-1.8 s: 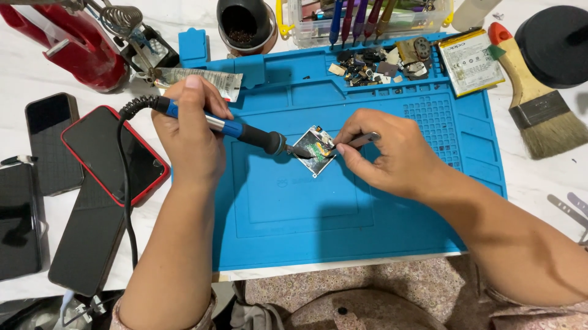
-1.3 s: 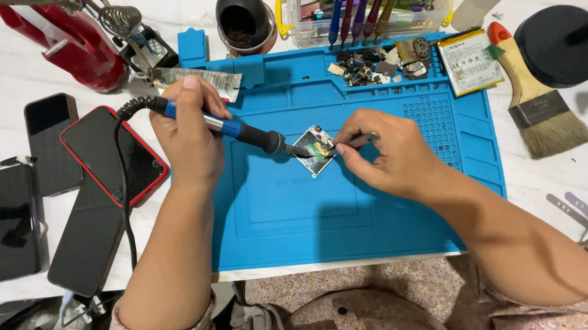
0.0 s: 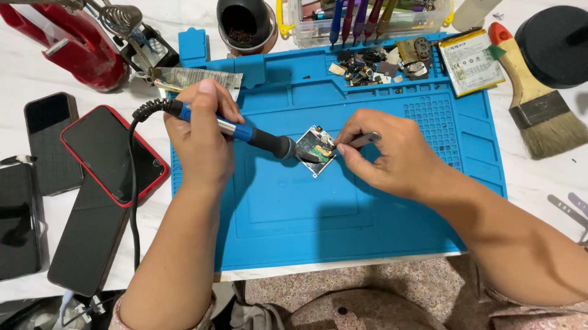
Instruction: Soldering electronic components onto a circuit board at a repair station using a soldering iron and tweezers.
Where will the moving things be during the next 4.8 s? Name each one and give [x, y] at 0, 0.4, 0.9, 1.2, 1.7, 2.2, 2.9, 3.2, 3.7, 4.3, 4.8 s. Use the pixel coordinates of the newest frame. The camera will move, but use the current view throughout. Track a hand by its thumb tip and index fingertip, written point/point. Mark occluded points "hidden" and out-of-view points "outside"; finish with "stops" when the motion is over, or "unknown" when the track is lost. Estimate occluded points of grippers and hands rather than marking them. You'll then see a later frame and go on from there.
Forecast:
left hand: [209, 83]/[235, 122] [202, 78]/[229, 116] [204, 77]/[231, 116] [193, 75]/[223, 113] [203, 81]/[232, 118] [203, 78]/[232, 115] [202, 78]/[231, 117] [206, 78]/[234, 116] [209, 77]/[235, 116] stops

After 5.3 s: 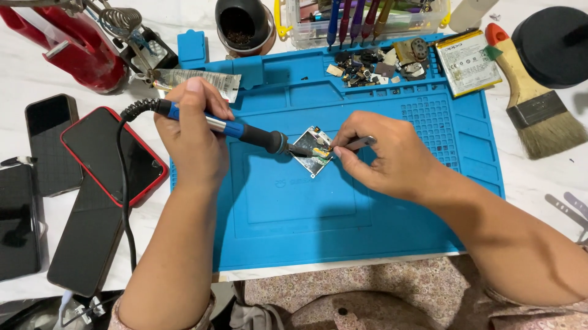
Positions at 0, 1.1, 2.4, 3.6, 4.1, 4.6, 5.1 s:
metal tweezers: [353, 145] [359, 138] [357, 156] [356, 144] [349, 155] stops
left hand: [195, 76]/[223, 115] [192, 83]/[220, 119] [194, 93]/[219, 113] [200, 89]/[223, 119] [207, 91]/[224, 123] [202, 90]/[222, 120] [199, 88]/[216, 118]
right hand: [335, 145]/[337, 149] [343, 139]/[346, 135] [341, 154]/[350, 151] [340, 140]/[349, 142] [332, 154]/[341, 153] stops

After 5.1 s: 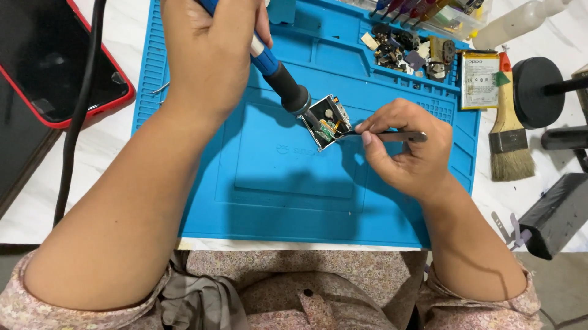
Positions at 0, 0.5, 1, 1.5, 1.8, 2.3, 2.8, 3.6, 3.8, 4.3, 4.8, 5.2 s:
blue and black soldering iron: [266, 62] [266, 63] [264, 63] [267, 65] [261, 59] [261, 60] [257, 57] [258, 58] [258, 58] [260, 59] outside outside
left hand: outside/[257, 41] outside/[256, 41] outside/[254, 41] outside/[256, 43] outside/[255, 41] outside/[253, 39] outside/[248, 30] outside/[255, 40] outside/[253, 38] outside/[257, 40] outside outside

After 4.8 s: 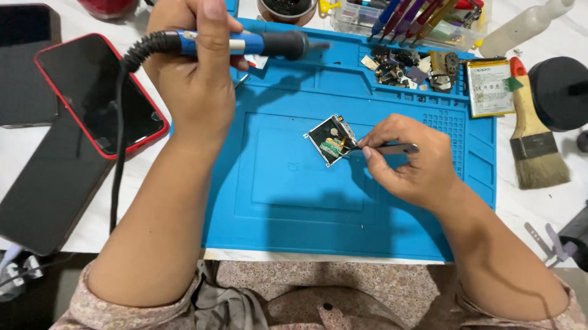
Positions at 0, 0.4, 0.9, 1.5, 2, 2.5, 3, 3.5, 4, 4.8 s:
blue and black soldering iron: [250, 43] [243, 24] [254, 37] [217, 51] [257, 83] [262, 87] [262, 88] [258, 86] [262, 88] [264, 89]
left hand: [208, 3]/[231, 30] [254, 12]/[248, 21] [276, 23]/[275, 31] [132, 16]/[180, 58] [233, 11]/[243, 62] [244, 19]/[250, 67] [243, 24]/[251, 69] [238, 19]/[248, 67] [243, 22]/[249, 70] [246, 23]/[254, 70]

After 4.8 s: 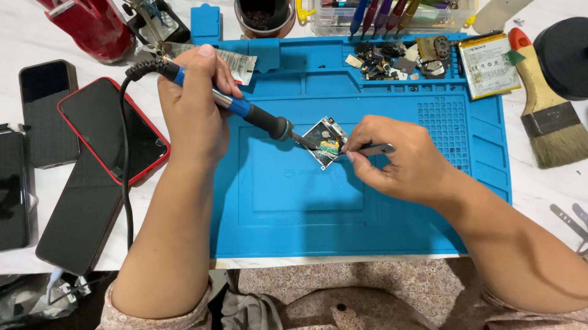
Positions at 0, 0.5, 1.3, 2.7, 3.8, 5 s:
blue and black soldering iron: [239, 107] [237, 107] [244, 110] [239, 106] [138, 89] [101, 83]
metal tweezers: [367, 150] [367, 151] [367, 153] [373, 145] hidden [395, 126]
left hand: [211, 51]/[228, 91] [206, 51]/[224, 93] [214, 53]/[231, 95] [200, 51]/[222, 93] [90, 72]/[159, 73] [32, 89]/[97, 86]
right hand: [351, 154]/[349, 152] [350, 154]/[349, 152] [350, 154]/[348, 155] [357, 148]/[359, 145] [393, 84]/[405, 97] [377, 117]/[383, 114]

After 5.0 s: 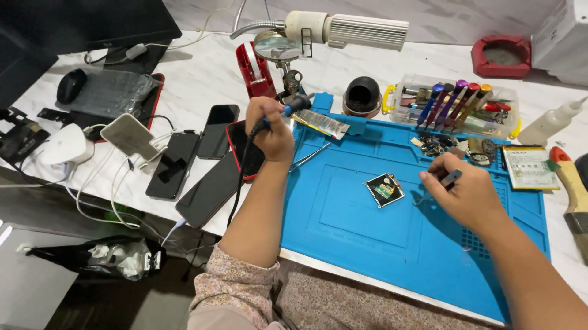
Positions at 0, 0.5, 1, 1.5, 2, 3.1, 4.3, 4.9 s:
blue and black soldering iron: [286, 111] [274, 99] [269, 100] [274, 107] [256, 109] [215, 113] [277, 131] [334, 149]
metal tweezers: [438, 187] [438, 186] [437, 186] [436, 186] [436, 182] [317, 91] [428, 149] [425, 178]
left hand: [267, 105]/[280, 113] [261, 100]/[269, 104] [250, 98]/[263, 103] [244, 101]/[263, 107] [215, 104]/[241, 111] [180, 115]/[211, 122] [240, 107]/[273, 121] [313, 112]/[327, 141]
right hand: [425, 177]/[430, 177] [423, 177]/[429, 178] [422, 178]/[428, 178] [421, 178]/[428, 178] [422, 173]/[431, 175] [318, 97]/[310, 89] [427, 146]/[434, 140] [422, 176]/[428, 175]

